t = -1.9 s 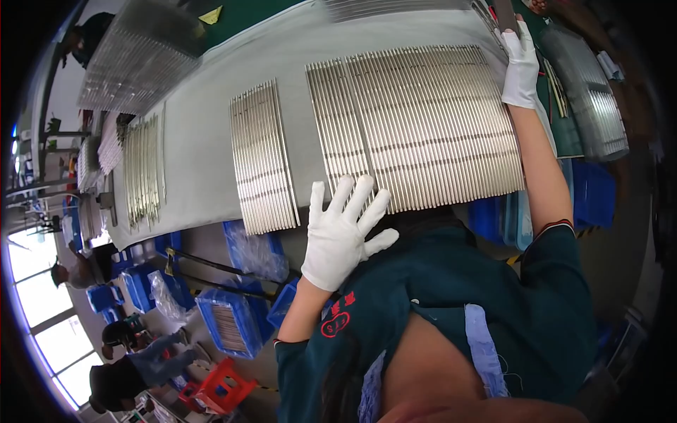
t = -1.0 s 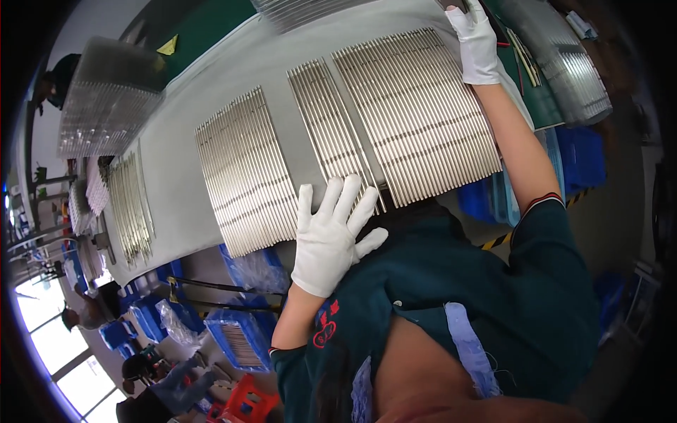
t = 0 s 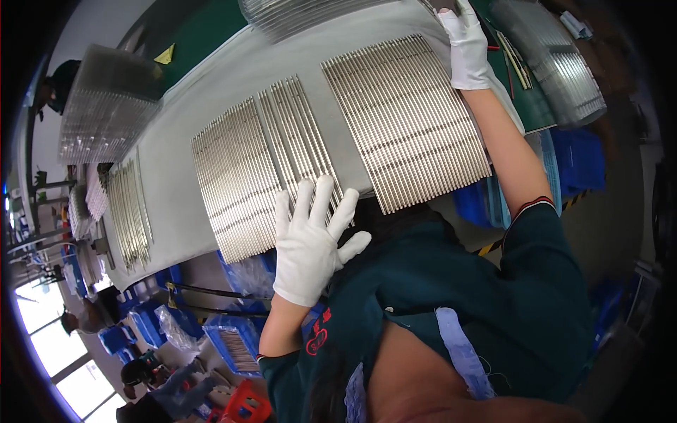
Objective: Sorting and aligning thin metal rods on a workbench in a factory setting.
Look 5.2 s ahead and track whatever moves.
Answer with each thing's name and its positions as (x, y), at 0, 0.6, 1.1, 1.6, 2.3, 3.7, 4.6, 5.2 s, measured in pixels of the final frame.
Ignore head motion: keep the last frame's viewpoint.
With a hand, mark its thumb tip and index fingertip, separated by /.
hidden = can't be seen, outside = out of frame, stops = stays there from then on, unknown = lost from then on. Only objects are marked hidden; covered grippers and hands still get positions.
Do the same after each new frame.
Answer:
brown sanding block: (442, 4) hidden hidden hidden hidden (358, 10) (348, 24) (348, 24)
row of thin metal rods: (317, 143) (347, 137) (351, 137) (321, 146) (332, 145) (313, 153) (316, 149) (322, 149)
left hand: (366, 236)/(354, 191) (387, 234)/(387, 192) (410, 230)/(415, 185) (405, 226)/(409, 179) (389, 235)/(393, 192) (324, 236)/(293, 203) (309, 236)/(267, 208) (323, 237)/(278, 200)
right hand: (439, 13)/outside (449, 5)/outside (449, 3)/outside (453, 6)/outside (450, 3)/outside (387, 37)/outside (398, 73)/(374, 38) (431, 139)/(412, 99)

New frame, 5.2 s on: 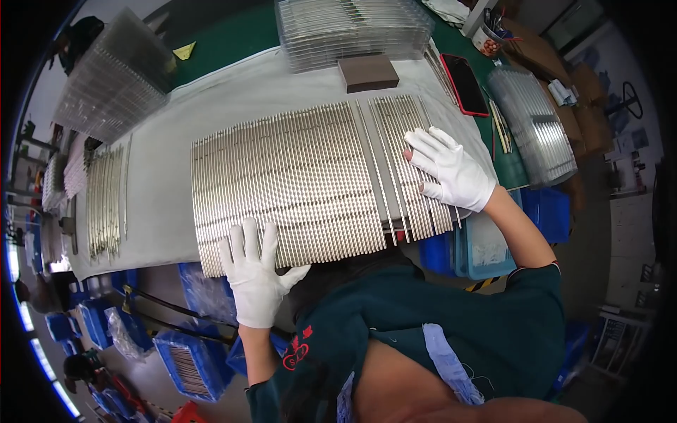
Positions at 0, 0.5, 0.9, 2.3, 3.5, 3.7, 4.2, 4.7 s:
brown sanding block: (368, 73) (368, 73) (368, 73) (358, 75) (376, 151) (395, 141) (394, 53) (366, 58)
single thin metal rod: hidden (378, 187) hidden (383, 210) (390, 203) (392, 199) (406, 222) (362, 193)
left hand: (302, 266)/(267, 223) (300, 267)/(269, 221) (307, 267)/(277, 226) (393, 263)/(399, 268) (391, 237)/(407, 239) (394, 237)/(407, 237) (391, 259)/(406, 258) (374, 194)/(373, 163)
right hand: (417, 189)/(407, 151) (388, 208)/(375, 167) (369, 125)/(365, 114) (373, 88)/(380, 59) (404, 171)/(376, 145) (410, 166)/(386, 139) (408, 78)/(396, 46) (383, 69)/(384, 54)

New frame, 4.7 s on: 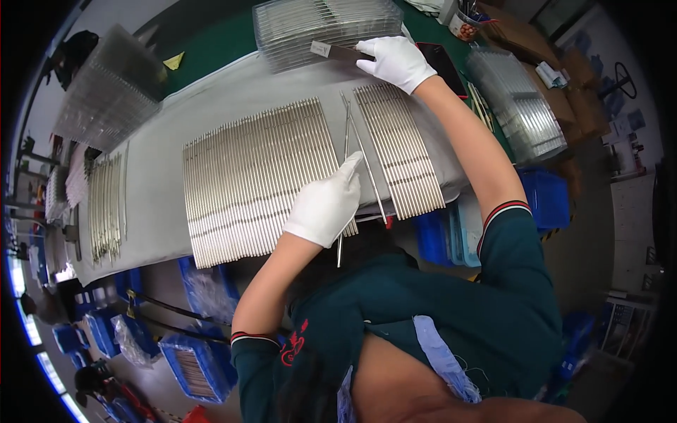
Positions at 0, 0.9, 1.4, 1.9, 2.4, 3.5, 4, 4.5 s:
left hand: (354, 182)/(352, 153) (326, 227)/(293, 188) (308, 231)/(266, 196) (317, 238)/(273, 199) (286, 222)/(246, 188) (290, 211)/(247, 175) (309, 250)/(278, 207) (275, 253)/(242, 217)
right hand: (359, 64)/(359, 49) (328, 195)/(306, 161) (330, 214)/(302, 174) (356, 196)/(335, 159) (362, 168)/(346, 134) stops

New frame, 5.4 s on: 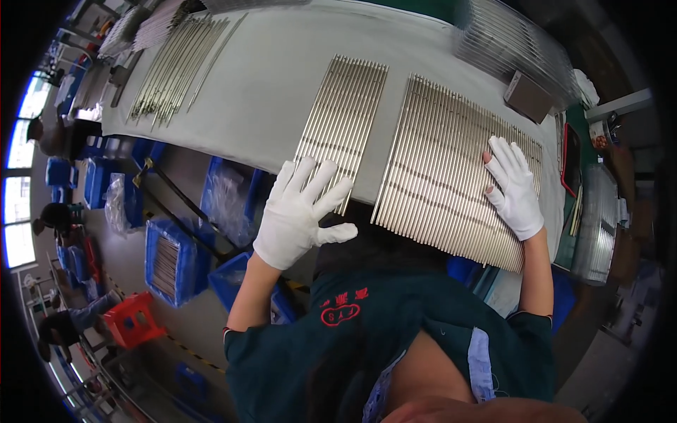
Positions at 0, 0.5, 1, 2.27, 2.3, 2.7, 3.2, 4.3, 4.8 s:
row of thin metal rods: (428, 161) (427, 162) (417, 161) (443, 172) (445, 171) (429, 167) (431, 169) (445, 173) (442, 171)
left hand: (355, 232)/(344, 183) (359, 242)/(354, 195) (345, 119)/(347, 89) (421, 257)/(433, 203) (423, 259)/(437, 208) (378, 241)/(381, 190) (408, 259)/(428, 217) (350, 225)/(339, 161) (321, 214)/(295, 153)
right hand: (482, 187)/(485, 150) (483, 186)/(488, 149) (485, 183)/(486, 146) (548, 144)/(560, 124) (550, 146)/(560, 127) (567, 154)/(571, 136) (569, 152)/(570, 133) (550, 142)/(569, 160) (552, 142)/(569, 160)

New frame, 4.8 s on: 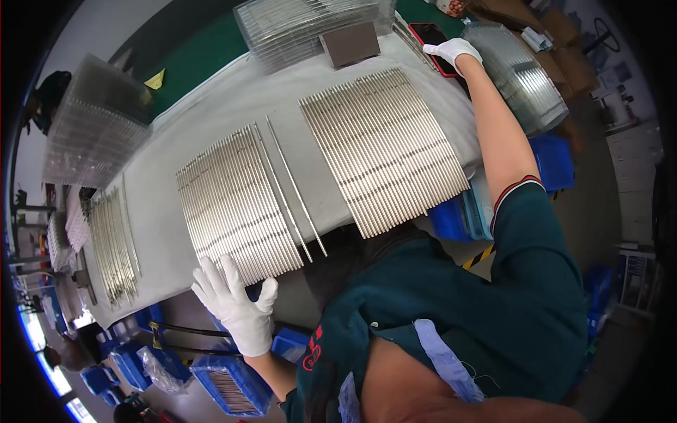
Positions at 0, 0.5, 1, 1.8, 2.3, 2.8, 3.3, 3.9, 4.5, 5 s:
row of thin metal rods: (333, 171) (333, 171) (335, 169) (344, 171) (336, 174) (333, 173) (323, 176) (320, 176) (331, 171) (308, 182)
smartphone in red case: (436, 49) (440, 48) (454, 51) stops
left hand: (276, 279)/(222, 253) (268, 282)/(218, 263) (321, 266)/(275, 228) (344, 254)/(301, 207) (389, 244)/(370, 196) (393, 243)/(373, 193) (369, 253)/(345, 204) (431, 225)/(423, 173) (394, 247)/(372, 195) (467, 217)/(458, 157)
right hand: (419, 49)/(448, 48) (422, 49)/(451, 47) (409, 83)/(416, 55) (357, 74)/(352, 46) (383, 45)/(383, 25) (382, 44)/(379, 26) (385, 41)/(381, 21) (381, 42)/(379, 22) (389, 35)/(386, 15) (415, 28)/(414, 12)

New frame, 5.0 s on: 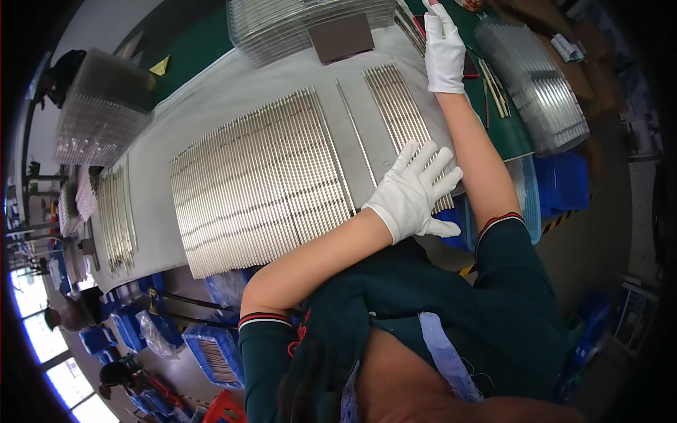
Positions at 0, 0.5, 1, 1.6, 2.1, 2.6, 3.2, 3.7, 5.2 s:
row of thin metal rods: (296, 174) (292, 174) (285, 178) (281, 176) (283, 175) (277, 177) (283, 177) (287, 177) (290, 177)
left hand: (453, 234)/(454, 167) (376, 248)/(363, 195) (346, 247)/(316, 198) (378, 241)/(360, 188) (392, 235)/(381, 187) (410, 232)/(410, 190) (319, 254)/(287, 203) (329, 249)/(302, 200) (324, 253)/(289, 203)

